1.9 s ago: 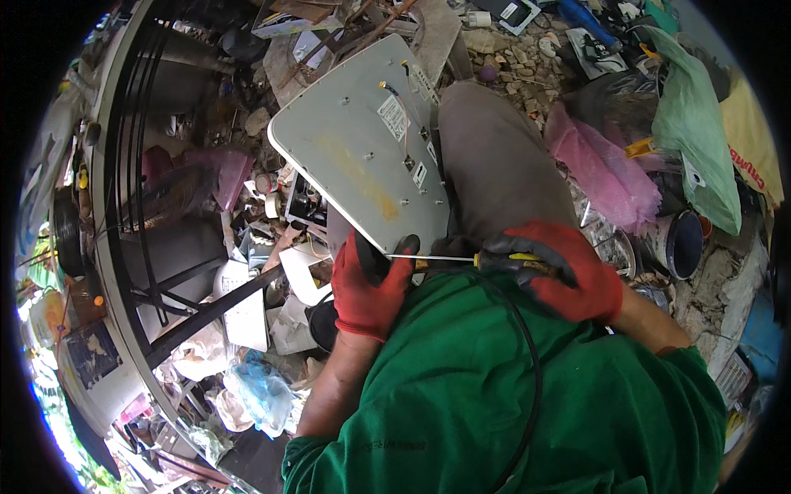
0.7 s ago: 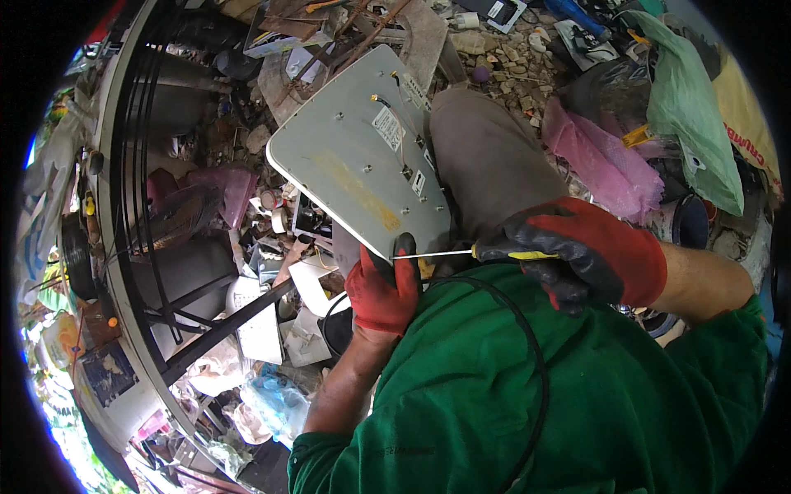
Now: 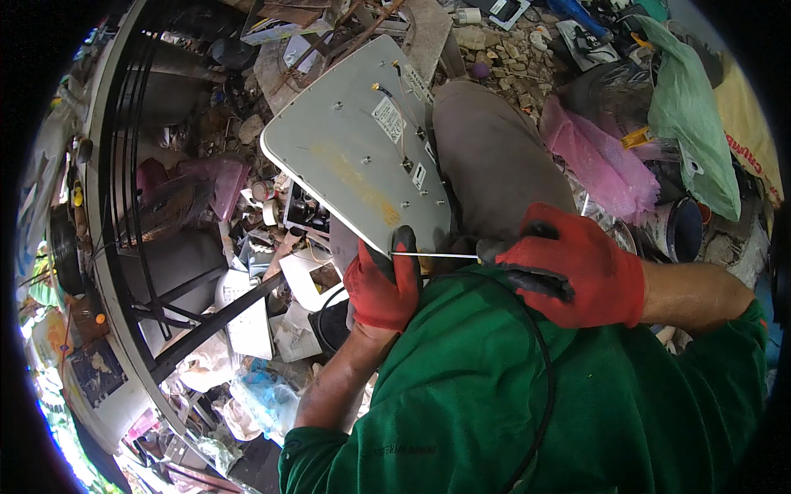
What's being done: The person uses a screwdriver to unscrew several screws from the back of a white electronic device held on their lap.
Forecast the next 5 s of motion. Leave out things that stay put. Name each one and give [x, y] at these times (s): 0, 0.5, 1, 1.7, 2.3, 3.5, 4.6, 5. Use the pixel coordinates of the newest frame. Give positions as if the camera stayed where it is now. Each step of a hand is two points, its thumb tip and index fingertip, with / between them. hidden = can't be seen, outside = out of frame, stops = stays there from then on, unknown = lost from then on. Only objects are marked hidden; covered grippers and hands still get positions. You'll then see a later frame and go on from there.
right hand: [534, 293]/[501, 262] [517, 269]/[497, 271] [515, 278]/[481, 251] [509, 277]/[495, 269] [508, 285]/[506, 279] [538, 259]/[511, 203] [555, 282]/[537, 235] [555, 277]/[531, 236]

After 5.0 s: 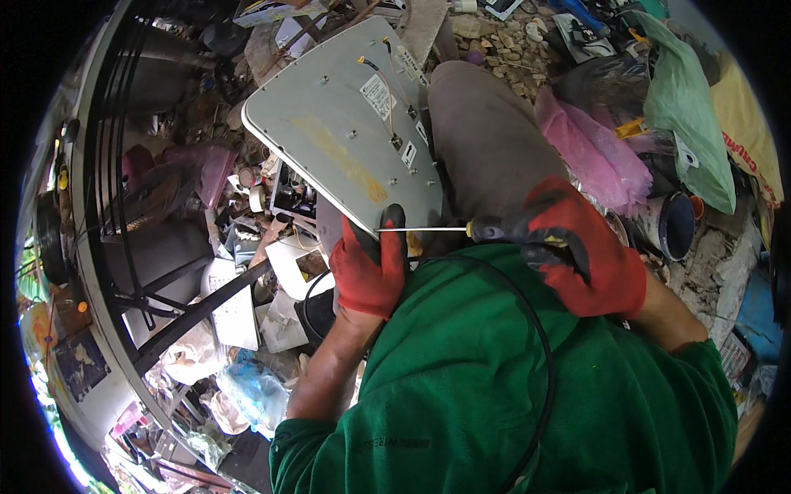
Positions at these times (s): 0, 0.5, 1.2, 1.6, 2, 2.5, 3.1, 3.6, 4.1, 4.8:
left hand: [391, 228]/[353, 196] [390, 228]/[356, 199] [390, 224]/[361, 202] [394, 235]/[348, 204] [382, 269]/[362, 257] [441, 252]/[439, 231] [451, 248]/[446, 225] [458, 251]/[460, 221] [464, 256]/[467, 215] [483, 257]/[487, 205]
right hand: [552, 256]/[528, 211] [542, 258]/[526, 216] [545, 251]/[527, 193] [546, 246]/[523, 187] [545, 257]/[517, 198] [558, 256]/[539, 205] [555, 271]/[532, 211] [545, 263]/[524, 234] [539, 259]/[531, 219] [545, 264]/[528, 219]

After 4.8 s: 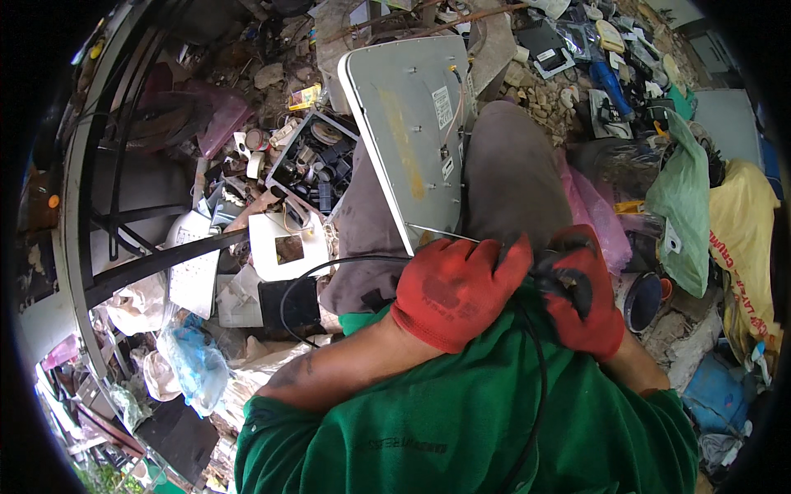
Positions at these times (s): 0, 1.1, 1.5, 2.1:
black and yellow screwdriver: [509, 252] [517, 242] [520, 239] [508, 243]
left hand: [500, 279]/[522, 233] [497, 274]/[516, 235] [494, 274]/[515, 235] [496, 269]/[496, 230]
right hand: [553, 297]/[551, 255] [567, 261]/[550, 238] [580, 262]/[570, 220] [567, 280]/[564, 237]

